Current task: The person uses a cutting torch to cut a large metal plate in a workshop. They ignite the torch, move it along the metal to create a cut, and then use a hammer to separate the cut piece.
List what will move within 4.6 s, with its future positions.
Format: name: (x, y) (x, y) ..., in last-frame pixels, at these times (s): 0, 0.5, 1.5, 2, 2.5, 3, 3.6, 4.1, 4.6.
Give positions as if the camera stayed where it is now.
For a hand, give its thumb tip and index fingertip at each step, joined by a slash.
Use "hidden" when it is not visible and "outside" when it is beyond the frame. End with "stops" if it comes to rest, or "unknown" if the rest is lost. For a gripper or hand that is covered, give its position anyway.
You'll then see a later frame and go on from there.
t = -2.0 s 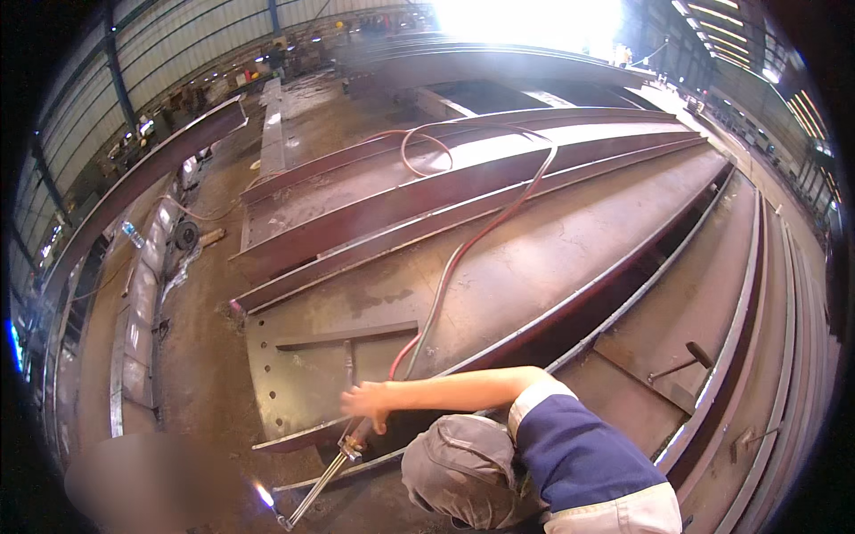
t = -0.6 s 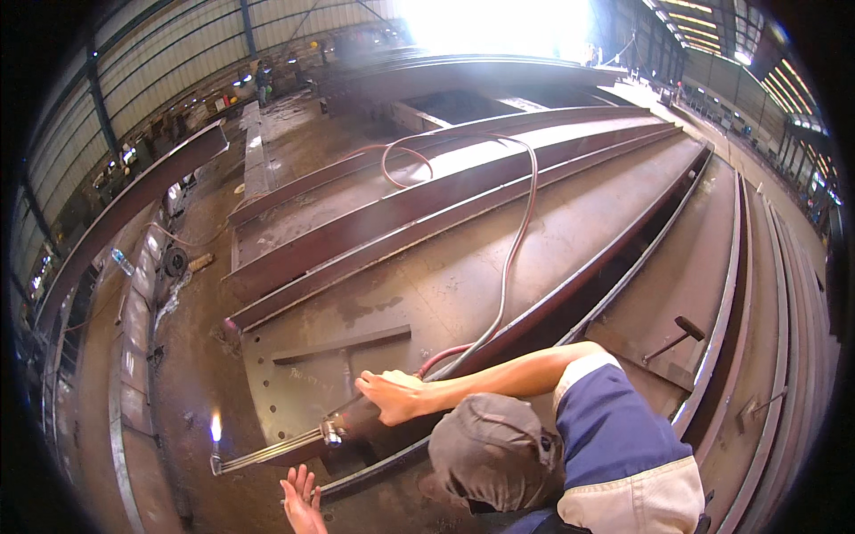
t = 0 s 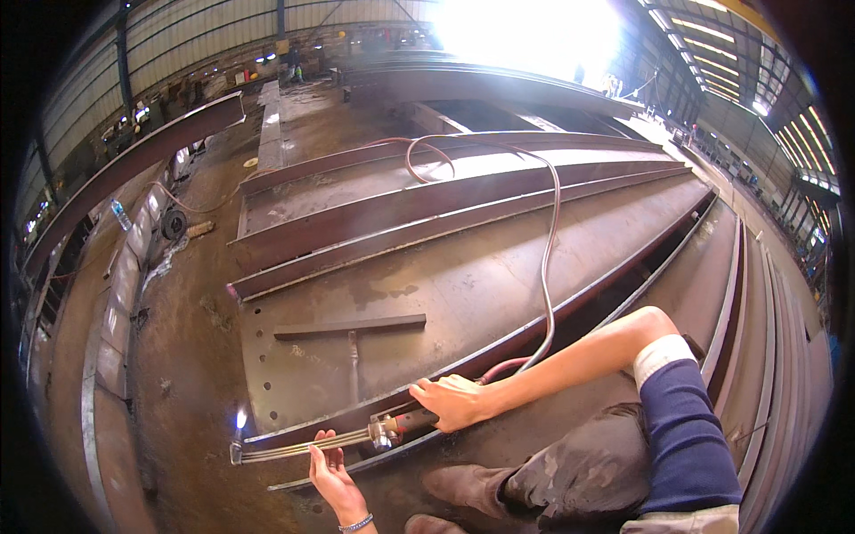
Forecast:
gas cutting torch: (361, 435) (359, 443) (361, 438) (358, 436) (361, 432) (335, 418) (310, 433) stops
left hand: (309, 447)/(318, 432) (303, 452)/(315, 437) (311, 451)/(322, 435) (329, 446)/(331, 446) (327, 434)/(334, 435) (283, 447)/(281, 426) (249, 444)/(266, 442) stops
right hand: (441, 420)/(420, 391) (443, 437)/(413, 411) (440, 422)/(405, 397) (427, 418)/(392, 393) (423, 413)/(391, 392) (415, 403)/(383, 390) (342, 407)/(322, 382) (336, 430)/(307, 404) (372, 441)/(341, 444)

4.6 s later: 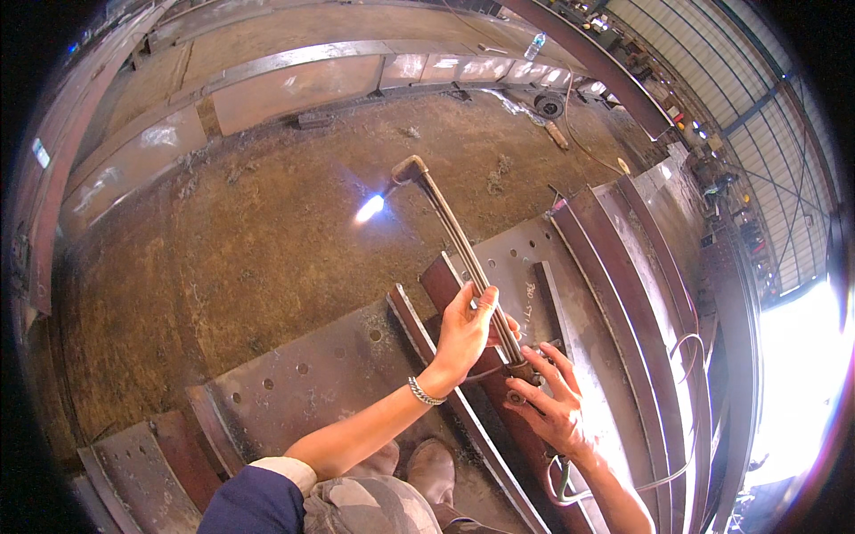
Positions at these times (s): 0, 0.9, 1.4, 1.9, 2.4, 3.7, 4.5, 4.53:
gas cutting torch: (512, 351) (509, 353) (508, 354) (507, 352) (507, 354) (465, 355) (456, 358) (454, 358)
left hand: (491, 288)/(492, 299) (487, 287)/(490, 301) (485, 289)/(490, 302) (488, 287)/(489, 306) (487, 287)/(489, 306) (446, 268)/(459, 300) (438, 270)/(451, 295) (438, 271)/(452, 296)
right hand: (511, 409)/(513, 385) (528, 383)/(546, 345) (533, 379)/(541, 353) (533, 378)/(540, 355) (532, 376)/(538, 356) (467, 432)/(471, 403) (471, 450)/(465, 422) (470, 449)/(469, 419)

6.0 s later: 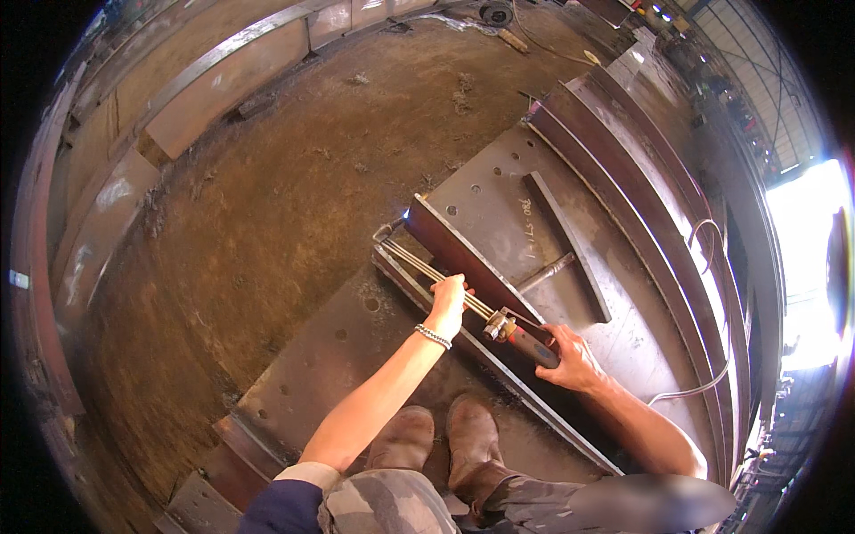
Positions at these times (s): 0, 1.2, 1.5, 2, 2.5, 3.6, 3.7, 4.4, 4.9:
right hand: (539, 369)/(544, 327) (537, 362)/(540, 325) (536, 364)/(540, 323) (539, 360)/(543, 316) (538, 359)/(543, 315) (541, 353)/(542, 309) stops

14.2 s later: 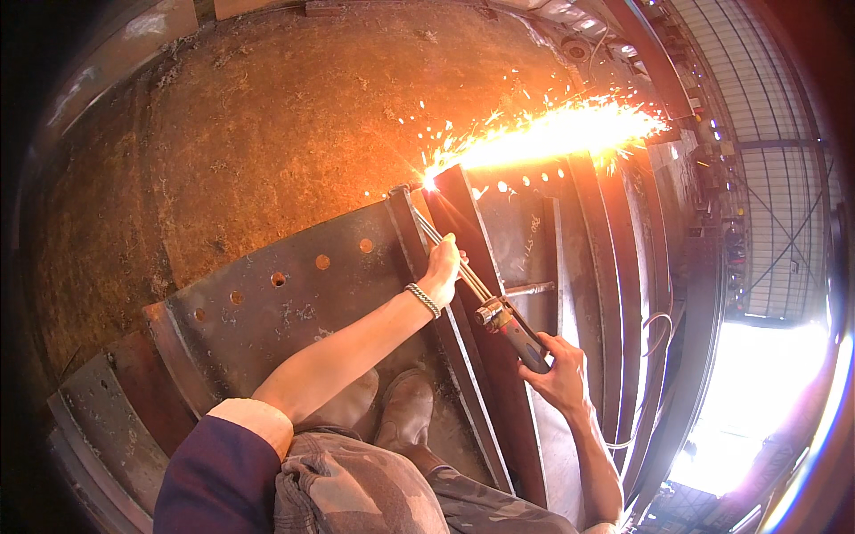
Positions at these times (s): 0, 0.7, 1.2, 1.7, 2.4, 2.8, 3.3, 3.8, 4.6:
left hand: (450, 233)/(457, 243) (450, 231)/(456, 243) (451, 243)/(456, 247) (451, 250)/(456, 248) (453, 251)/(459, 248) stops

